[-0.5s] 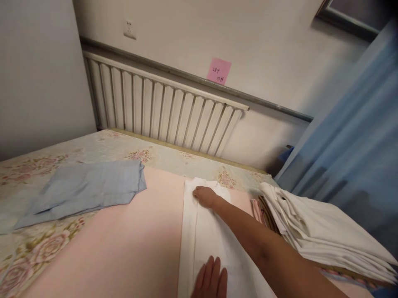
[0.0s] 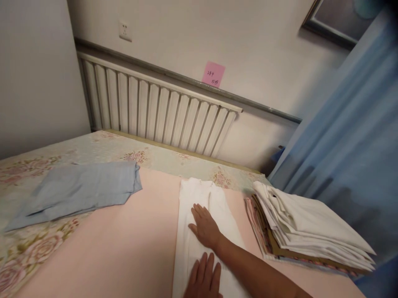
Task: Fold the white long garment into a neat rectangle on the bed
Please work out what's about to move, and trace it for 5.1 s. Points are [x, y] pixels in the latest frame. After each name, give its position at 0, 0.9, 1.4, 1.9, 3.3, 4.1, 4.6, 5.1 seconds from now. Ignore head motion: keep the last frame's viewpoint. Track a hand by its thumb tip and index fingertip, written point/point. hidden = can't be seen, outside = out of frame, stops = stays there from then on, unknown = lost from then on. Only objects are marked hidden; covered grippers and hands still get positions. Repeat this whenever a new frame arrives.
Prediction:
white long garment: [206, 244] [222, 259] [229, 271] stops
left hand: [218, 284]/[219, 265] [216, 295]/[225, 269] outside/[221, 277] outside/[219, 276] stops
right hand: [191, 226]/[191, 210] outside/[240, 291] outside/[243, 297] outside/[244, 297] outside/[244, 296] outside/[243, 296] outside/[244, 297] outside/[244, 297]

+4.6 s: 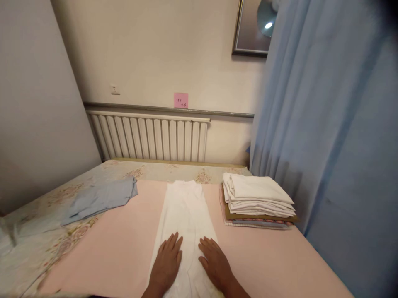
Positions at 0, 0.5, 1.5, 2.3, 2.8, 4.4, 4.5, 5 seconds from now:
white long garment: [187, 231] [187, 231] [187, 239] [186, 240] [186, 239] [189, 237] [189, 238] [190, 234]
left hand: [179, 251]/[183, 237] [178, 252]/[182, 238] [150, 254]/[152, 255] [153, 261]/[164, 247] [160, 265]/[171, 252] [155, 259]/[159, 262] [154, 256]/[156, 255] [190, 249]/[192, 236]
right hand: [203, 258]/[198, 246] [203, 258]/[198, 246] [221, 245]/[221, 247] [221, 256]/[211, 247] [216, 258]/[206, 249] unknown

